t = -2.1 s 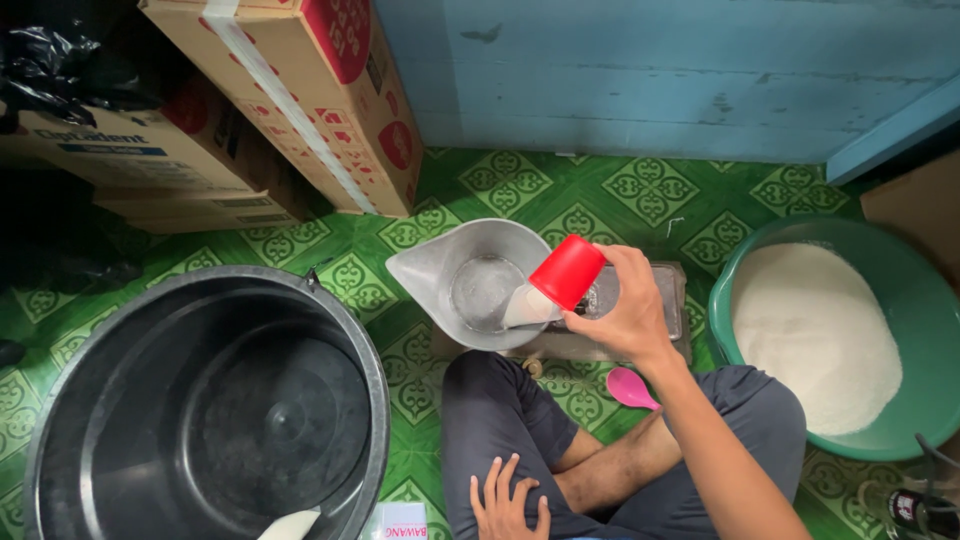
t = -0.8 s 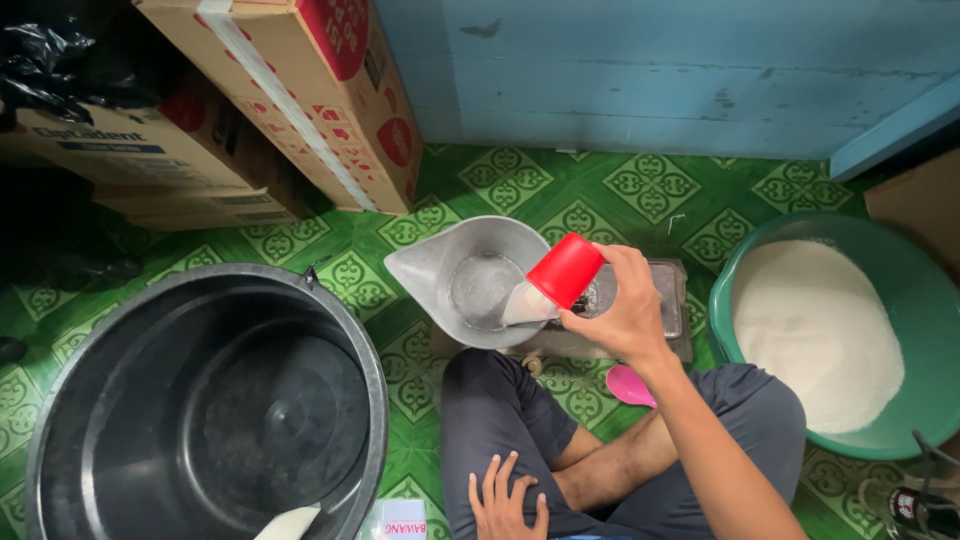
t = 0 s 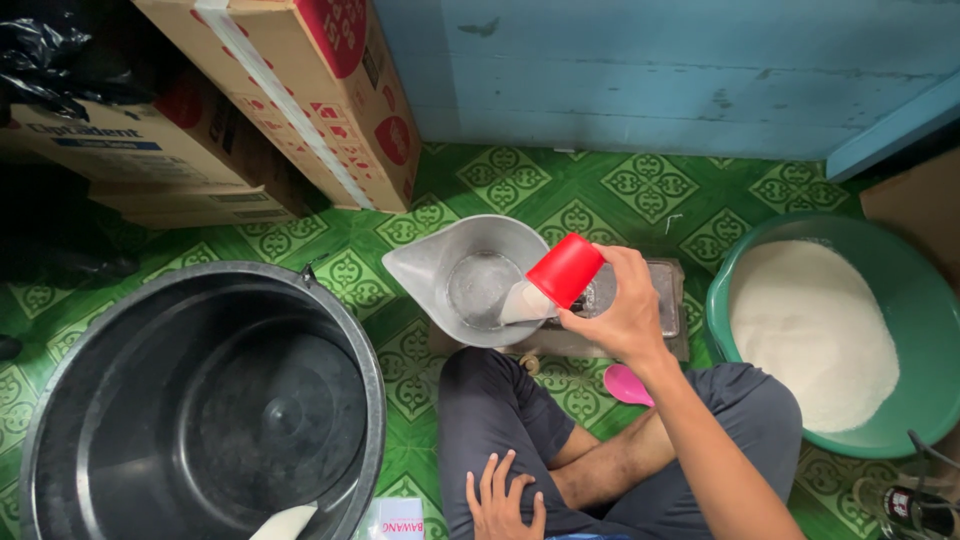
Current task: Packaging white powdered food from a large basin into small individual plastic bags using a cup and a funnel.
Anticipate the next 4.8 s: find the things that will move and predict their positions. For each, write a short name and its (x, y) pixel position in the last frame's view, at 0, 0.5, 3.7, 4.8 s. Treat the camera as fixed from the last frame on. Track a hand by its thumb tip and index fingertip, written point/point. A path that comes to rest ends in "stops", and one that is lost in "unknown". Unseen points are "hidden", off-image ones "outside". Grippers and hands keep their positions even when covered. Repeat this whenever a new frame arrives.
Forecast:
red plastic cup: (566, 270) (566, 270) (767, 289) (558, 282)
right hand: (567, 308)/(595, 249) (568, 308)/(596, 249) (758, 319)/(804, 284) (560, 321)/(585, 259)

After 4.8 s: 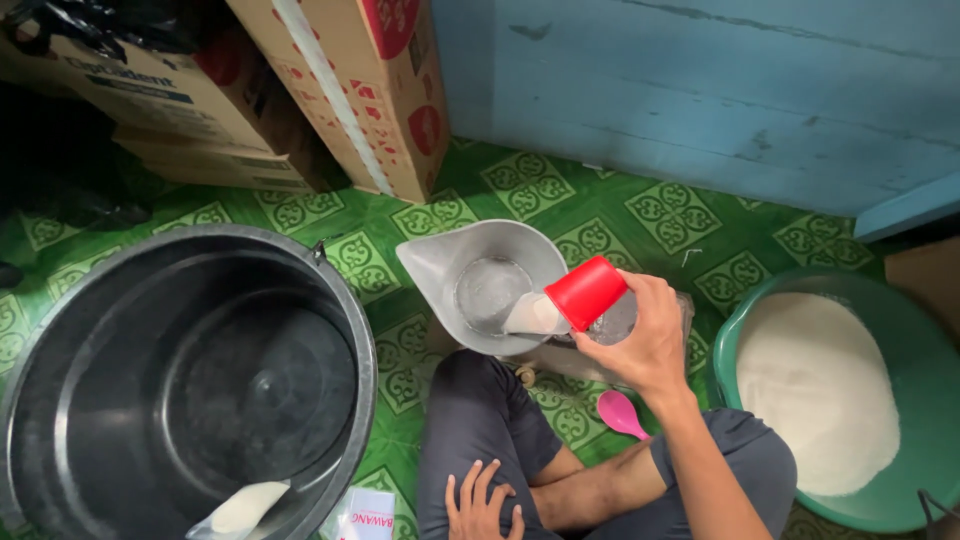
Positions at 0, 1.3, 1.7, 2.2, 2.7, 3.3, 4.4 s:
red plastic cup: (586, 293) (617, 291) (634, 291) (691, 373) stops
left hand: (519, 512)/(511, 493) (522, 517)/(516, 501) (521, 507)/(515, 489) (504, 395)/(493, 369) (508, 379)/(494, 358) (508, 381)/(497, 358) (508, 377)/(500, 352)
right hand: (582, 331)/(617, 274) (610, 330)/(655, 278) (629, 329)/(674, 280) (696, 398)/(724, 364) (707, 401)/(720, 358) stops

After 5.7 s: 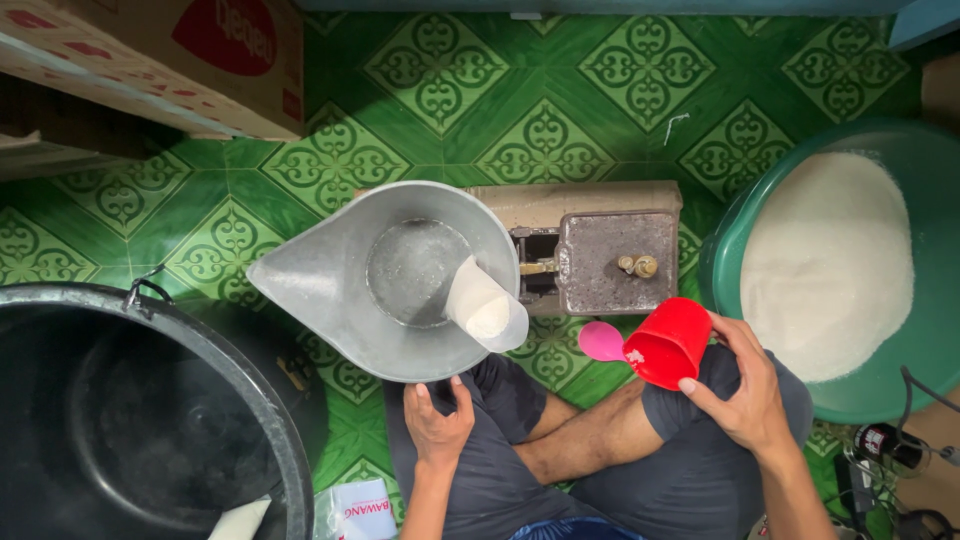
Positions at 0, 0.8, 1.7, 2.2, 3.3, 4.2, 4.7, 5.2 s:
left hand: (449, 379)/(420, 386) (450, 379)/(421, 385) (450, 379)/(421, 383) (449, 380)/(420, 382) (450, 379)/(414, 384) (449, 379)/(408, 386) (442, 384)/(379, 391) (441, 397)/(380, 398)

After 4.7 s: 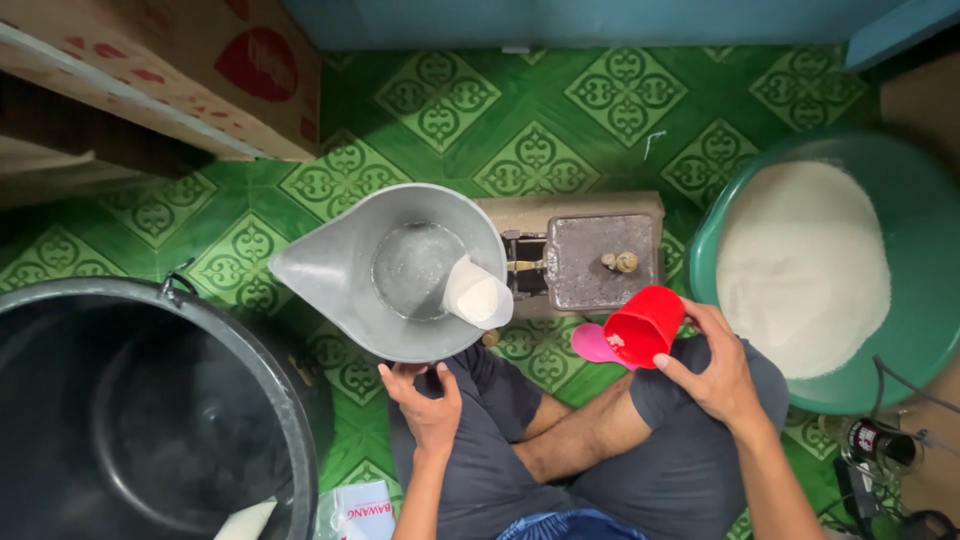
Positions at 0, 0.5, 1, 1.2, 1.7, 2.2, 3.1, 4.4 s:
red plastic cup: (643, 327) (643, 330) (703, 328) (855, 317) (889, 318) (816, 301) (568, 298) (523, 283)
left hand: (440, 368)/(381, 366) (439, 378)/(382, 372) (445, 391)/(394, 381) (459, 398)/(416, 382) (514, 403)/(483, 383) (508, 419)/(458, 415) (471, 419)/(390, 404) (486, 346)/(421, 293)
right hand: (659, 360)/(677, 304) (658, 362)/(676, 311) (718, 363)/(747, 312) (829, 354)/(898, 322) (837, 337)/(937, 324) (817, 334)/(841, 310) (563, 345)/(611, 260) (526, 326)/(557, 250)

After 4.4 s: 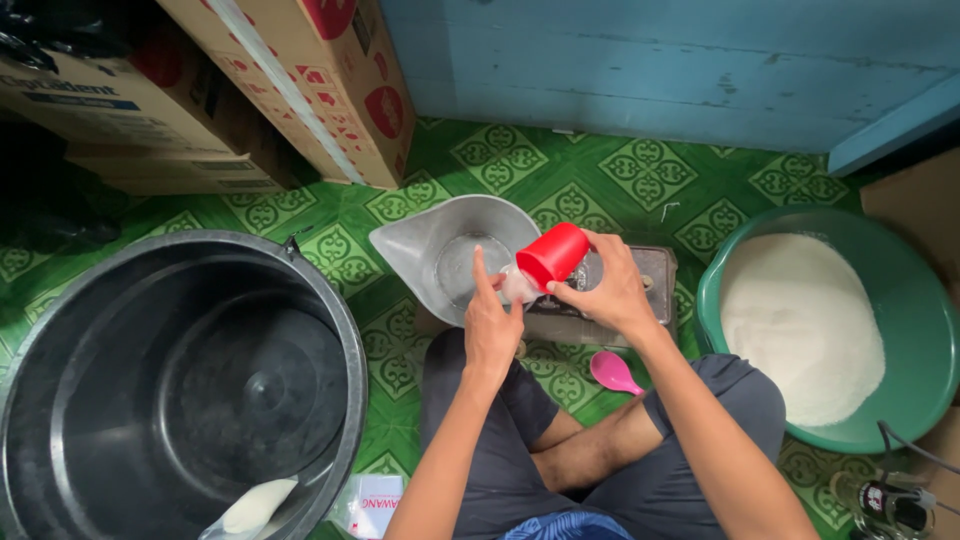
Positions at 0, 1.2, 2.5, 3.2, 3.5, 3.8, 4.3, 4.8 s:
red plastic cup: (552, 256) (589, 247) (606, 247) stops
left hand: (517, 303)/(474, 250) (520, 307)/(478, 256) (505, 325)/(474, 271) (503, 321)/(472, 268) unknown
right hand: (551, 291)/(580, 234) (588, 272)/(621, 229) (605, 271)/(639, 232) stops

